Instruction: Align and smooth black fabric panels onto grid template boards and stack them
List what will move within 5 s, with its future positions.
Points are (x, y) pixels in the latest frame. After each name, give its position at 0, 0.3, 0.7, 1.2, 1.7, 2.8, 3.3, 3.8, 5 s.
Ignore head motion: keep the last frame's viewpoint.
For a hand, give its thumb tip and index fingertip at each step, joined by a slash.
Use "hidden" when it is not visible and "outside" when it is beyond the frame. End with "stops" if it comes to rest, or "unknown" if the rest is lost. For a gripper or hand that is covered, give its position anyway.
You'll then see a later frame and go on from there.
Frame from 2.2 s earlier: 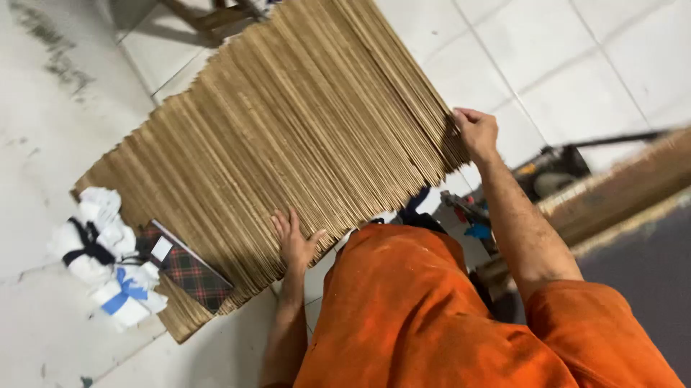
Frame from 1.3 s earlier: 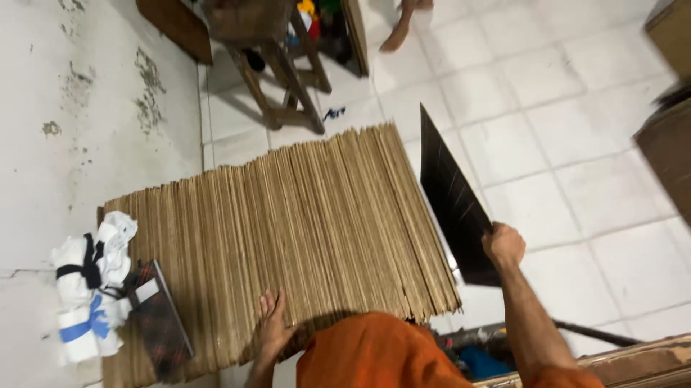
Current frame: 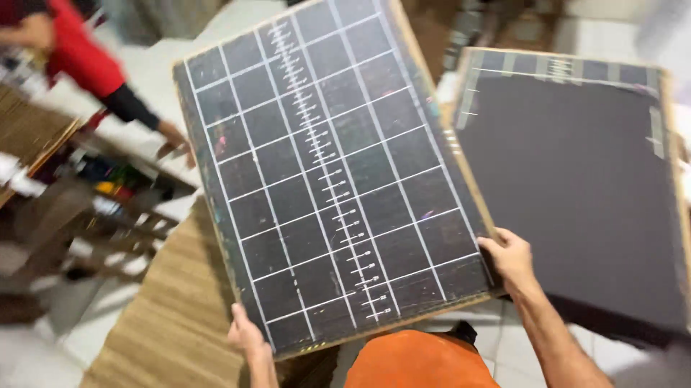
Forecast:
black grid template board: (333, 178) (438, 171) (460, 163) (456, 166) stops
left hand: (234, 305)/(248, 310) (315, 229)/(315, 245) (337, 219)/(337, 235) (342, 242)/(329, 233) (342, 223)/(338, 233) (574, 269)/(560, 234) (568, 268)/(557, 234) (633, 251)/(636, 273) (486, 19)/(494, 24)
right hand: (479, 241)/(482, 231) (561, 262)/(564, 257) (576, 253)/(572, 252) (571, 267)/(587, 251) (585, 257)/(578, 274) (601, 307)/(609, 303) (595, 277)/(598, 273) (679, 264)/(679, 264) unknown

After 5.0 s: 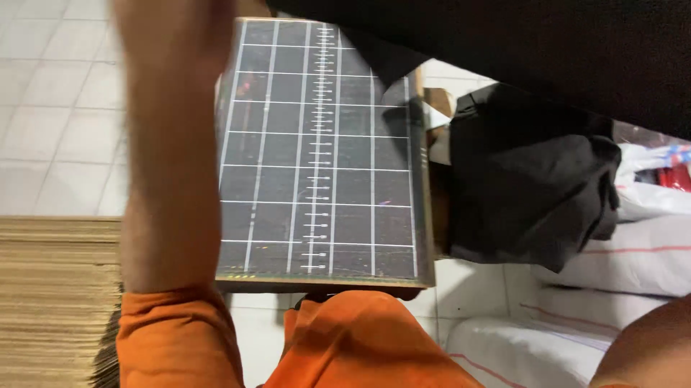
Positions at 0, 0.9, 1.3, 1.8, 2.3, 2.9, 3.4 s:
black fabric panel: (518, 48) (276, 12) (325, 82) (338, 21) (325, 75) (317, 118) (318, 129)
left hand: (257, 4)/(256, 12) outside (216, 129)/(225, 136) outside (221, 129)/(223, 110) (207, 216)/(211, 199) (198, 238)/(203, 222)

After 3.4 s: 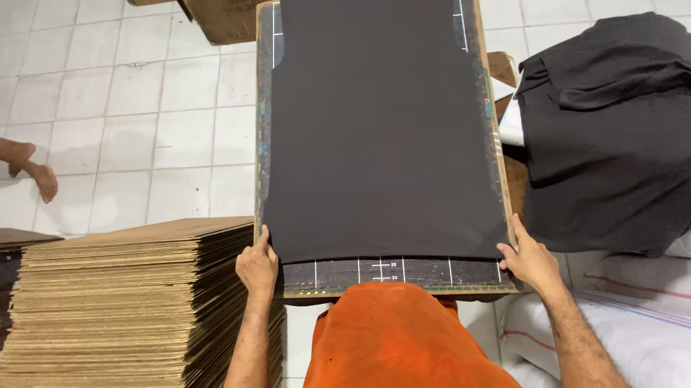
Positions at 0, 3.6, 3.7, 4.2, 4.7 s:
black fabric panel: (380, 119) (379, 170) (383, 168) (382, 166) (377, 164)
left hand: (263, 246)/(266, 229) (266, 308)/(248, 299) (267, 307)/(250, 297) (268, 304)/(246, 296) (259, 305)/(243, 291)
right hand: (499, 248)/(514, 219) (489, 309)/(507, 309) (492, 309)/(508, 315) (493, 307)/(501, 300) (491, 306)/(514, 299)

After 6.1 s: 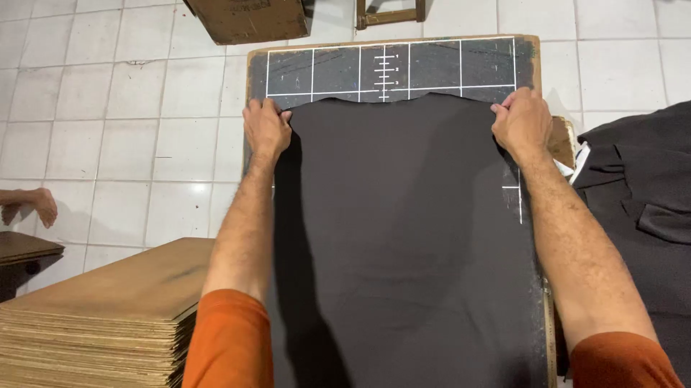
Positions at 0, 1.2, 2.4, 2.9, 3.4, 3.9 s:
black fabric panel: (399, 248) (389, 243) (399, 210) stops
left hand: (291, 113)/(276, 113) outside/(453, 356) outside outside outside outside
right hand: (493, 108)/(506, 106) (456, 319)/(497, 292) outside outside outside (132, 311)/(153, 299)

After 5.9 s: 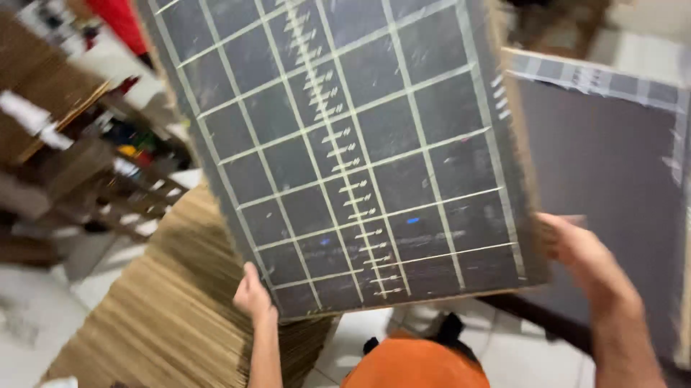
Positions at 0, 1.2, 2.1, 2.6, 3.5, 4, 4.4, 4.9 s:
black grid template board: (345, 135) (555, 183) (557, 189) (566, 184) (606, 199) (606, 199) (601, 196) (555, 188)
left hand: (253, 260)/(268, 271) (397, 219)/(386, 209) (409, 207)/(397, 215) (416, 207)/(402, 195) (631, 319)/(618, 279) (625, 321)/(616, 282) (626, 315)/(613, 277) (403, 208)/(385, 214)
right hand: (591, 217)/(547, 219) (655, 309)/(670, 303) (662, 311)/(678, 318) (655, 315)/(676, 319) (676, 328)/(668, 328) (651, 333)/(651, 332) (665, 334)/(674, 321) (668, 329)/(659, 330)

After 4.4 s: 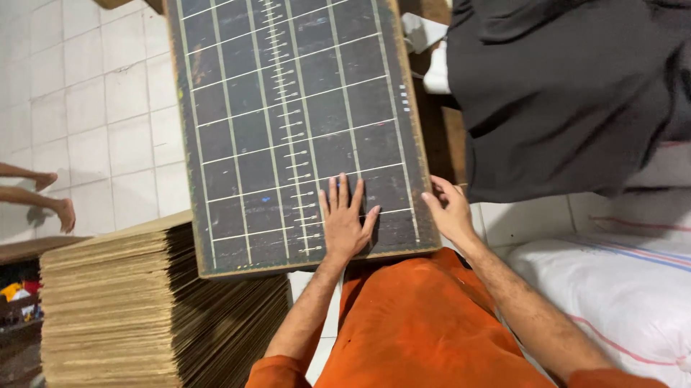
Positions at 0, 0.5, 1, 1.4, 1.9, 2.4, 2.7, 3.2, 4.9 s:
black grid template board: (300, 119) (285, 117) (273, 134) (271, 133) (287, 130) (267, 118) stops
black fabric panel: (567, 92) (567, 92) (567, 92) (567, 92) (567, 92) (556, 127) (558, 110) (557, 134) (220, 335)
left hand: (379, 209)/(359, 180) (193, 215)/(197, 221) (188, 219)/(203, 219) (237, 207)/(207, 194) (239, 178)/(216, 164) (214, 183)/(191, 175) (211, 182)/(187, 176) (231, 192)/(215, 179) outside
right hand: (425, 196)/(432, 178) (432, 187)/(436, 185) (428, 188)/(435, 191) (429, 187)/(434, 188) (439, 188)/(438, 188) (470, 176)/(479, 174) (508, 165)/(511, 163) (572, 253)/(580, 223) unknown

